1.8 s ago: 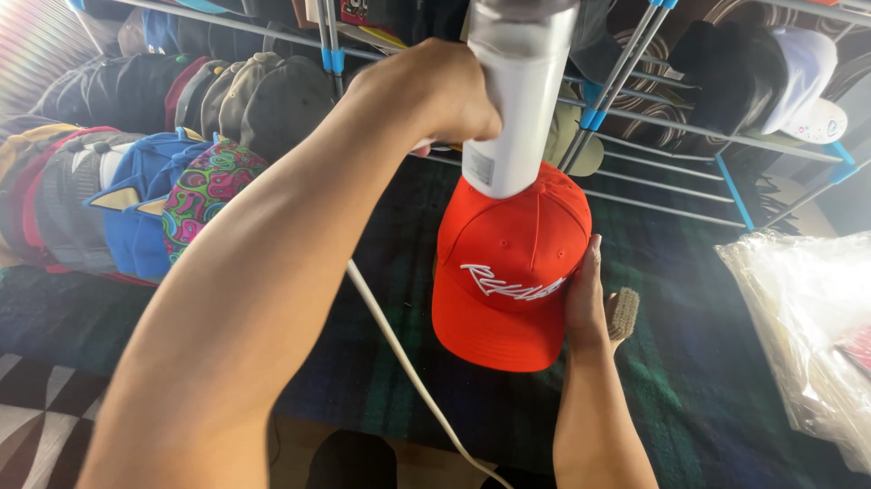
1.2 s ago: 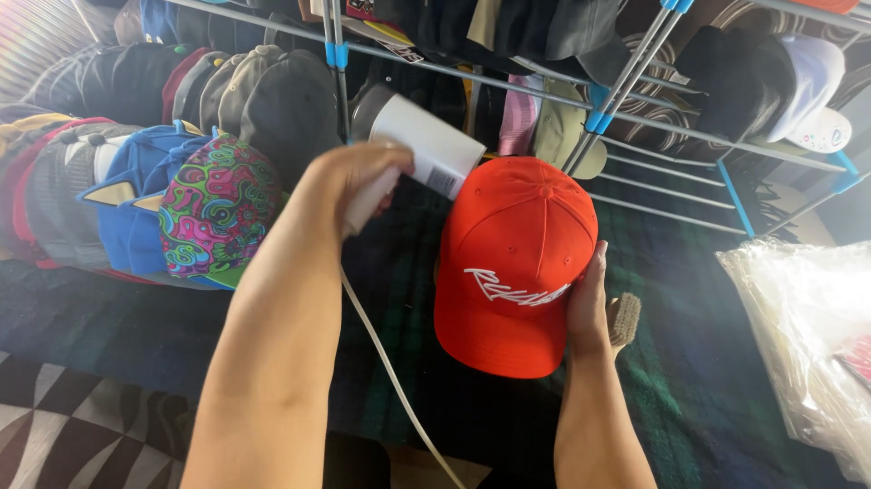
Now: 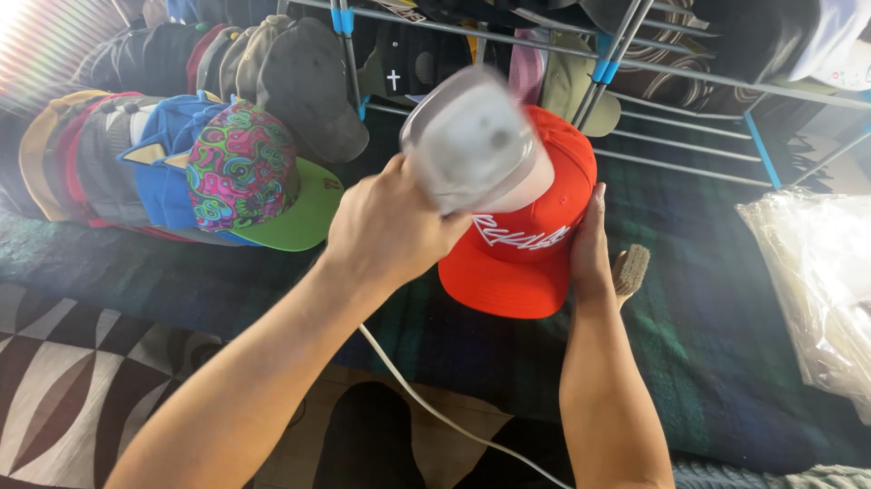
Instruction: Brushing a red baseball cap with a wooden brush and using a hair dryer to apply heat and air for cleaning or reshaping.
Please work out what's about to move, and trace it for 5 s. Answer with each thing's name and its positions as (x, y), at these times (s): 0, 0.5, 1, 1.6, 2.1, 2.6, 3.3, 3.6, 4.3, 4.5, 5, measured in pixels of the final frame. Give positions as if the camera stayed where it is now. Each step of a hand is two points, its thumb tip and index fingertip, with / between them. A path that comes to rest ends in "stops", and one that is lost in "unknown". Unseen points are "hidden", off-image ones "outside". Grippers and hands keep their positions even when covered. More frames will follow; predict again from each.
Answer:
red baseball cap: (524, 224) (521, 206) (517, 209) (518, 205) (513, 208) (513, 208) (517, 220) stops
white handheld hair dryer: (474, 149) (443, 270) (409, 248) (384, 146) (372, 76) (621, 274) (662, 153) (651, 141) (646, 269) (624, 299) (653, 242)
left hand: (464, 210)/(430, 168) (416, 288)/(404, 259) (431, 276)/(413, 287) (398, 174)/(387, 190) (408, 113)/(382, 132) (563, 358)/(616, 330) (465, 280)/(472, 256) (463, 280)/(469, 255) (462, 280)/(468, 258) (463, 280)/(470, 260) (462, 282)/(472, 272)
right hand: (600, 184)/(564, 177) (604, 180)/(557, 181) (605, 183)/(559, 178) (605, 185)/(561, 178) (620, 187)/(613, 169) (575, 375)/(572, 312) (639, 232)/(653, 204) (630, 220)/(655, 205) (606, 308)/(613, 323) (598, 332)/(585, 342) (656, 259)/(624, 282)

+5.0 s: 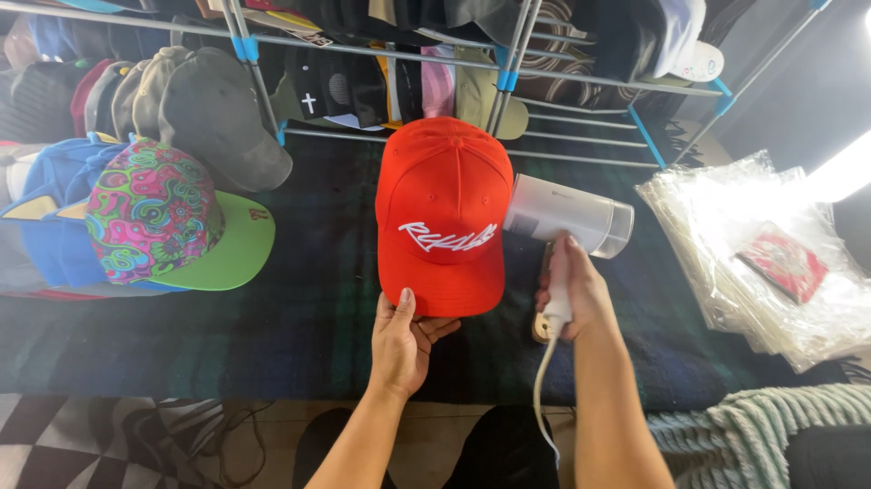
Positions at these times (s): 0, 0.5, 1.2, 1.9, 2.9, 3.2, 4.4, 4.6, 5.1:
red baseball cap: (444, 216) (443, 215) (444, 215) (443, 214) (442, 215) (437, 212) (427, 209) (439, 215) (434, 188)
white handheld hair dryer: (566, 224) (556, 144) (542, 77) (537, 97) (593, 231) (544, 262) (499, 239) (557, 243) (430, 253)
left hand: (402, 289)/(410, 277) (406, 288)/(415, 275) (405, 290)/(415, 279) (403, 290)/(413, 277) (399, 292)/(411, 281) (370, 293)/(416, 273) (345, 305)/(401, 268) stops
right hand: (571, 239)/(549, 264) (558, 161)/(558, 186) (555, 101)/(563, 101) (553, 99)/(559, 125) (604, 264)/(604, 262) (566, 308)/(567, 296) (526, 292)/(518, 254) (577, 289)/(578, 255) (461, 307)/(457, 262)

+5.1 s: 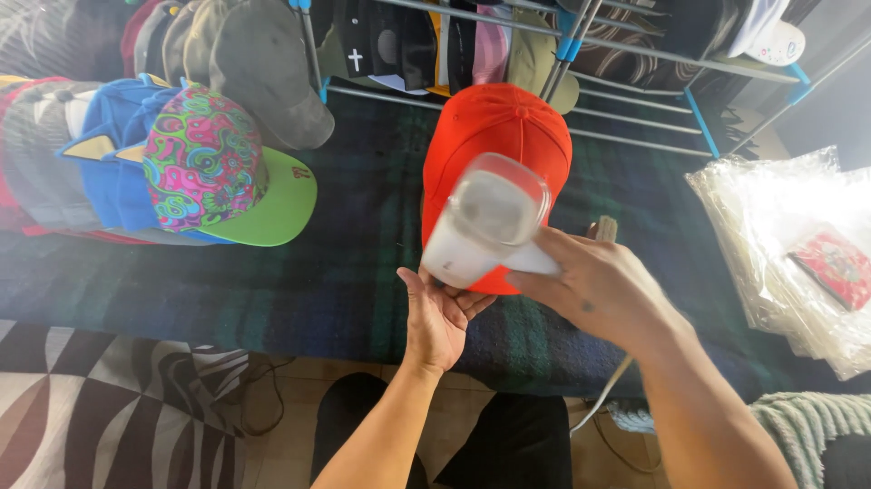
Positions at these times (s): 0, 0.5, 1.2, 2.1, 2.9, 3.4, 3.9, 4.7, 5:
red baseball cap: (493, 156) (522, 173) (496, 191) stops
white handheld hair dryer: (487, 224) (452, 164) (637, 200) (663, 130) (641, 172) (467, 247) (399, 124) (323, 175) (378, 154)
left hand: (394, 272)/(442, 235) (394, 267)/(432, 235) (450, 265)/(436, 236) (449, 265)/(437, 236) (451, 263)/(441, 237) (545, 319)/(546, 296) (446, 155)/(424, 178) (363, 201)/(353, 223) (391, 195)/(361, 199)
right hand: (517, 281)/(513, 235) (462, 232)/(478, 190) (613, 250)/(621, 249) (641, 191)/(647, 187) (642, 190)/(633, 203) (513, 322)/(525, 274) (542, 229)/(568, 212) (486, 291)/(511, 258) (503, 279)/(493, 261)

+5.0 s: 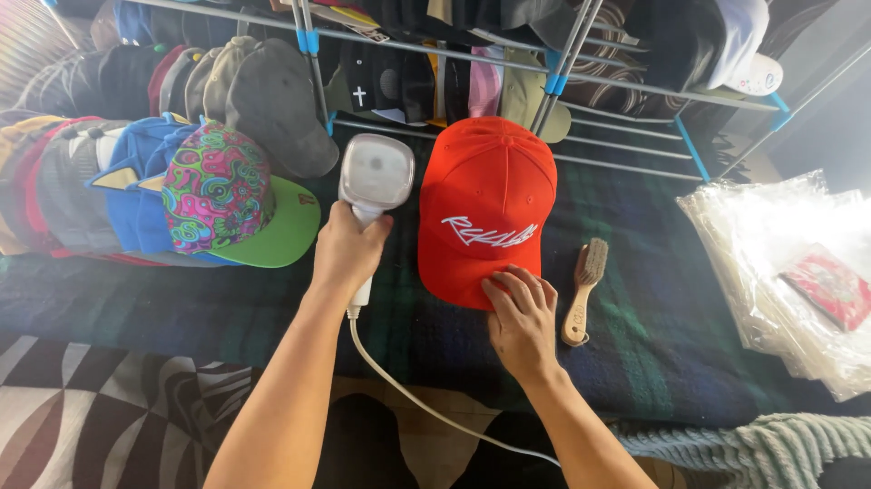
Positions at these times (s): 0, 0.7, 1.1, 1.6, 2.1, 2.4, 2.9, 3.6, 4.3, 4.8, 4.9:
red baseball cap: (486, 212) (491, 209) (486, 204) (507, 154) (554, 278) (512, 272) (510, 153) (497, 156) (494, 174) stops
white handheld hair dryer: (374, 183) (340, 207) (350, 217) (353, 233) stops
left hand: (386, 220)/(359, 224) (372, 233)/(358, 242) (362, 219)/(375, 236) (362, 240)/(368, 263) (339, 234)/(339, 243) (506, 191)/(505, 192) (455, 95)/(442, 75) (465, 165)/(414, 127) (483, 248)/(425, 166) stops
right hand: (493, 300)/(483, 283) (497, 291)/(501, 282) (538, 268)/(537, 269) (552, 232)/(553, 237) (659, 158)/(665, 113) (565, 152)/(544, 122) (587, 145)/(570, 134) (542, 202)/(562, 148) (482, 253)/(557, 168) (493, 246)/(560, 173) (489, 249)/(559, 173)

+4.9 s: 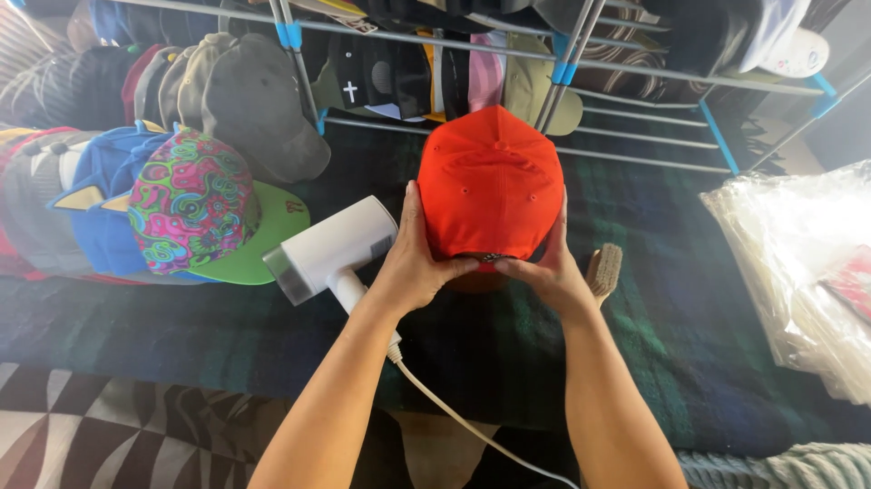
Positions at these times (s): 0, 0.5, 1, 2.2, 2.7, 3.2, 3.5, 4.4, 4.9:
white handheld hair dryer: (333, 253) (333, 253) (337, 256) (383, 112) (373, 273) (353, 267) (340, 260) (355, 207) (333, 207)
left hand: (479, 263)/(407, 178) (473, 271)/(406, 197) (367, 281)/(338, 299) (386, 196)/(360, 172) (419, 306)/(396, 314) (388, 299)/(369, 307) (372, 289)/(354, 296) (383, 264)/(346, 249) (349, 249)/(335, 243)

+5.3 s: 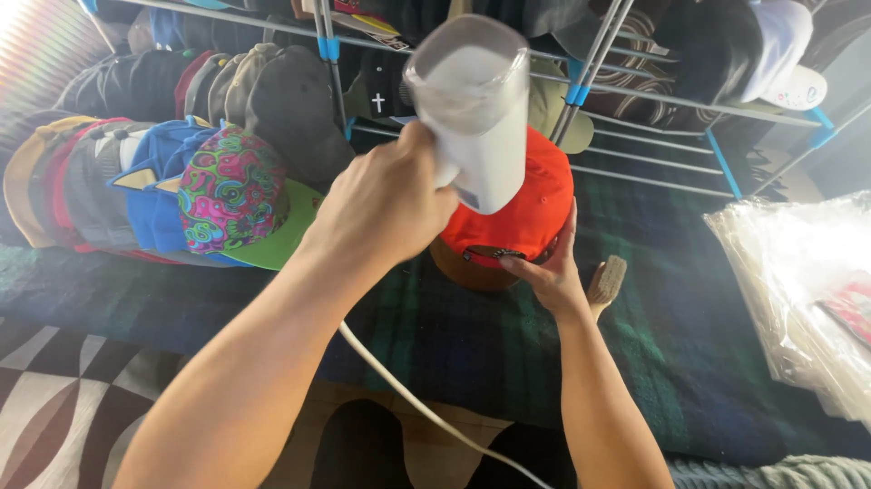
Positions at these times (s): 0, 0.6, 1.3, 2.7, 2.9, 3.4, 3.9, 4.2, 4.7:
red baseball cap: (528, 206) (501, 176) (509, 201) (500, 195) (496, 195) (509, 194) stops
white handheld hair dryer: (470, 120) (582, 262) (662, 305) (610, 279) (633, 214) (655, 176) (629, 274) (591, 308) (615, 283)
left hand: (441, 185)/(417, 163) (491, 261)/(504, 244) (596, 399)/(600, 330) (473, 268)/(468, 258) (470, 269)/(468, 258) stops
right hand: (496, 256)/(578, 191) (597, 234)/(582, 215) (596, 336)/(592, 308) (584, 300)/(565, 320) (602, 249)/(601, 280) (660, 186)/(644, 216) (623, 296)/(594, 312) (587, 317)/(559, 333) (615, 297)/(578, 319)

